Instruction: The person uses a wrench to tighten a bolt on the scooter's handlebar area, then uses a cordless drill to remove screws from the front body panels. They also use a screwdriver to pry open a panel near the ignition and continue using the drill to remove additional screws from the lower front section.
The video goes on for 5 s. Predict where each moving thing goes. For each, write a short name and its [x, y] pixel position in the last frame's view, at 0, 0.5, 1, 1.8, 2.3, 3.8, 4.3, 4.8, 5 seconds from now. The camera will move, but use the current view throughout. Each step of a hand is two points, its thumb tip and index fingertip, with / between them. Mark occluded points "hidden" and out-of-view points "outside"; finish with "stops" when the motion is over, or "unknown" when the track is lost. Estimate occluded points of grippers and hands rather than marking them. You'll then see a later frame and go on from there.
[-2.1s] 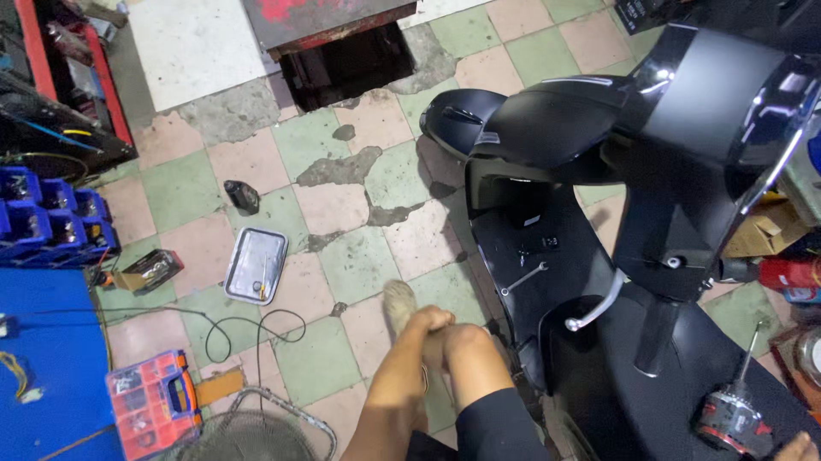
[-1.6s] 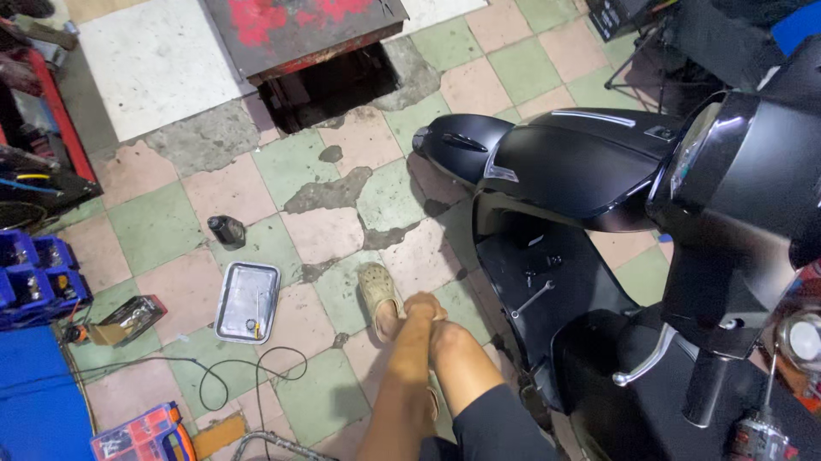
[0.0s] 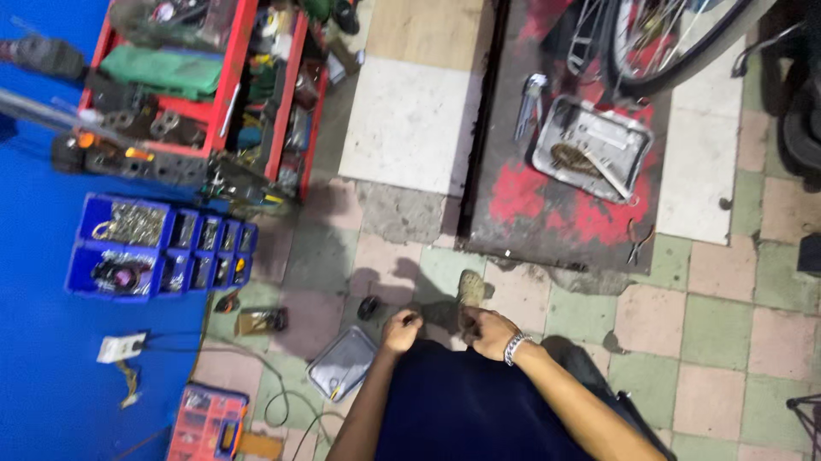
yellow-handled screwdriver: [337, 385] [337, 385] [337, 385] [337, 385] [347, 377] outside outside outside outside
left hand: [425, 313]/[424, 311] [475, 264]/[470, 263] [449, 311]/[446, 313] [367, 398]/[367, 401] [357, 385]/[352, 383] [713, 243]/[704, 241] outside outside outside
right hand: [470, 337]/[464, 317] [535, 276]/[527, 262] [483, 271]/[469, 257] [446, 379]/[443, 372] [447, 394]/[443, 387] outside outside outside outside

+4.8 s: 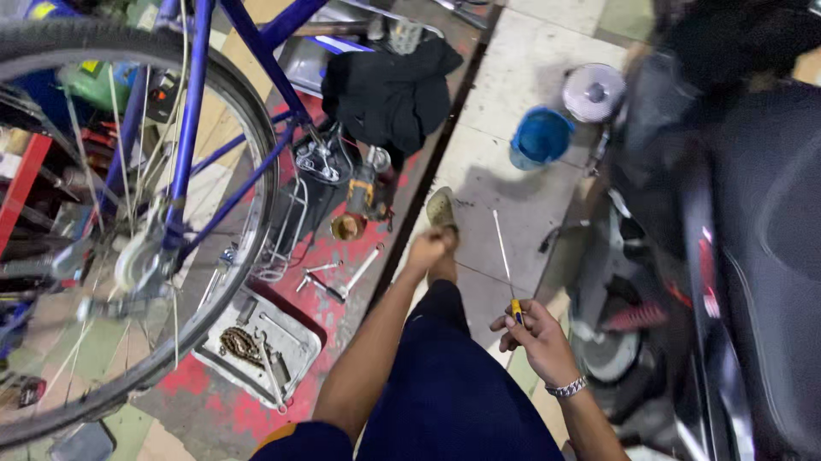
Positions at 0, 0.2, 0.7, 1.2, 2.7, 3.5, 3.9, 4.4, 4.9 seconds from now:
yellow-handled screwdriver: [509, 284] [492, 213] [444, 85] [411, 82] [430, 15] [398, 192] [392, 355] outside outside
black cloth: [389, 96] [389, 96] [389, 80] [380, 79] [389, 46] [368, 82] hidden hidden hidden
left hand: [448, 236]/[452, 233] [392, 138]/[387, 139] [382, 93]/[384, 96] [399, 74]/[404, 77] [352, 54]/[355, 60] [363, 243]/[379, 244] outside outside outside
right hand: [509, 319]/[506, 313] [490, 236]/[488, 236] [455, 109]/[451, 120] [411, 81]/[413, 85] [456, 26]/[463, 38] [411, 160]/[429, 162] [387, 345]/[406, 337] outside outside

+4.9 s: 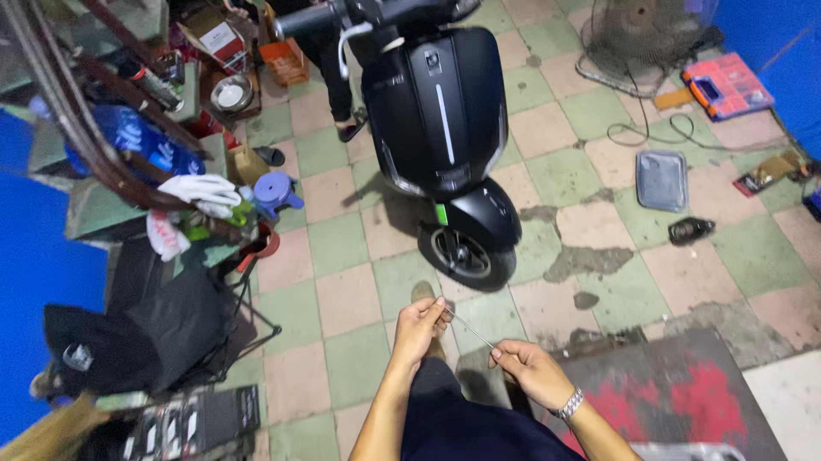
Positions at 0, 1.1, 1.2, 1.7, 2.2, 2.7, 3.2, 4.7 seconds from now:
yellow-handled screwdriver: [480, 338] [465, 152] [464, 154] [463, 151] [479, 125] [473, 126] [467, 131] [545, 153]
left hand: [443, 298]/[450, 309] [461, 74]/[463, 85] [461, 77]/[464, 88] [460, 71]/[467, 85] [462, 64]/[470, 75] [462, 69]/[469, 75] [467, 66]/[473, 79] [520, 119]/[522, 124]
right hand: [497, 352]/[495, 367] [485, 93]/[484, 102] [488, 88]/[485, 98] [490, 78]/[487, 89] [491, 60]/[505, 71] [486, 72]/[506, 80] [480, 84]/[494, 96] [547, 110]/[542, 116]

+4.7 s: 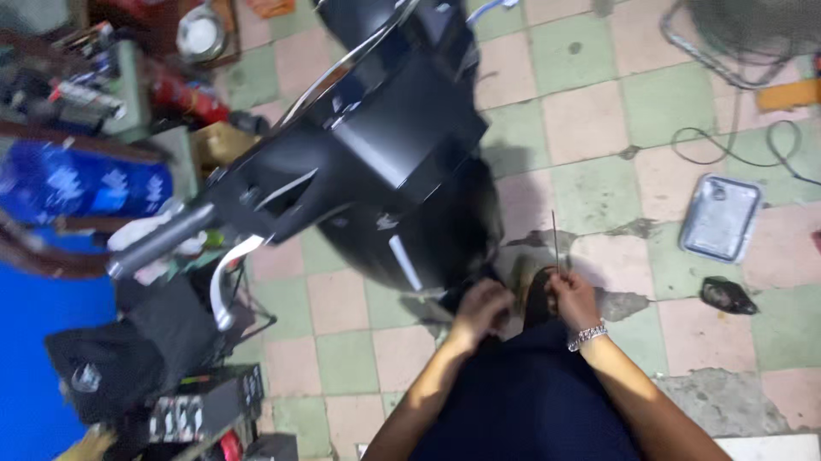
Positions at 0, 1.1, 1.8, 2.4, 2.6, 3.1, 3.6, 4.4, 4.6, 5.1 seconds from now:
yellow-handled screwdriver: [555, 252] [441, 131] stops
black and red cordless drill: hidden hidden outside outside outside [770, 77] [618, 223] [394, 345] [392, 346] [382, 344]
left hand: [503, 294]/[506, 295] [465, 147]/[463, 150] [491, 57]/[496, 64] [484, 72]/[486, 77] [495, 90]/[494, 94] [585, 168]/[584, 166] [434, 235]/[456, 228] [392, 231]/[408, 234] [384, 233]/[402, 236] [380, 231]/[399, 234]
right hand: [549, 266]/[543, 264] [478, 118]/[475, 94] outside outside outside [727, 133]/[697, 118] [615, 249]/[601, 233] [404, 351]/[407, 314] [400, 352]/[408, 313] [381, 351]/[390, 315]

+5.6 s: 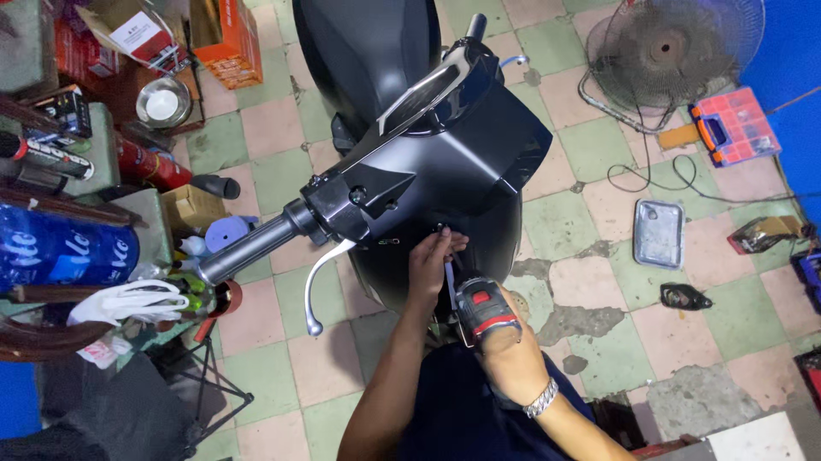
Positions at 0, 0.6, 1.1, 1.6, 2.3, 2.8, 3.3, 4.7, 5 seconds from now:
black and red cordless drill: [485, 312] [475, 323] [478, 324] [530, 340] [660, 230] [663, 208] [636, 246] [594, 322] [603, 315]
left hand: [447, 230]/[460, 235] [440, 239]/[432, 225] [443, 236]/[441, 223] [450, 237]/[444, 231] [542, 206]/[548, 208] [505, 182]/[513, 182] [488, 301]/[498, 299] [434, 316]/[438, 312] [435, 308]/[432, 295]
right hand: [482, 331]/[487, 288] [476, 344]/[485, 292] [496, 336]/[493, 288] [536, 354]/[534, 301] [651, 252]/[654, 219] [656, 226]/[654, 198] [668, 268]/[623, 224] [621, 325]/[577, 285] [626, 320]/[581, 280]

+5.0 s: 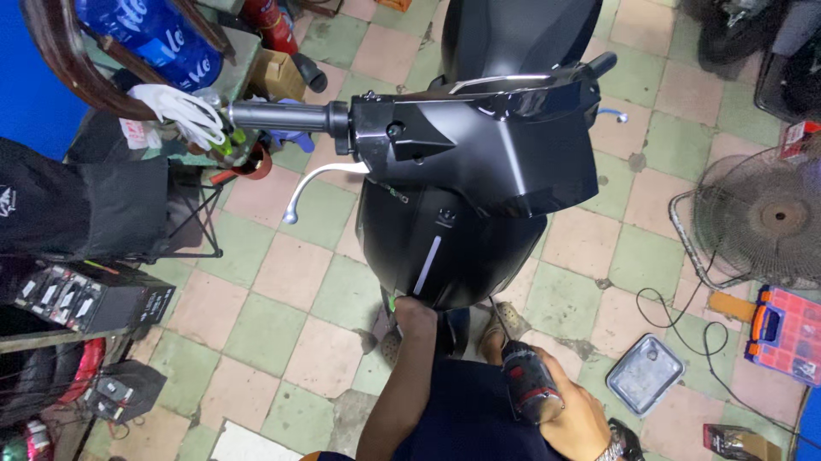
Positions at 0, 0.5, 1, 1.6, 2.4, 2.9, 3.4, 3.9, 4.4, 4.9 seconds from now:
black and red cordless drill: [529, 382] [523, 374] [512, 364] [490, 391] [491, 381] [495, 377] [494, 379] [481, 369] [472, 372] [608, 361]
black scooter front panel with silver stripe: [428, 262] [425, 258] [428, 261] [425, 270] [380, 244] [404, 288] [436, 291] [439, 287] [426, 321] [583, 363]
left hand: [401, 283]/[408, 271] [392, 287]/[402, 278] [380, 300]/[397, 295] [392, 232]/[401, 254] [360, 218]/[376, 211] [396, 250]/[403, 255] [429, 262]/[436, 264] [430, 262]/[436, 255] [427, 288]/[432, 293] [544, 315]/[551, 324]
right hand: [546, 401]/[533, 342] [548, 396]/[539, 347] [535, 386]/[530, 338] [512, 422]/[510, 357] [513, 408]/[507, 345] [509, 408]/[510, 339] [506, 408]/[508, 339] [500, 399]/[499, 333] [499, 396]/[495, 347] [566, 364]/[581, 333]

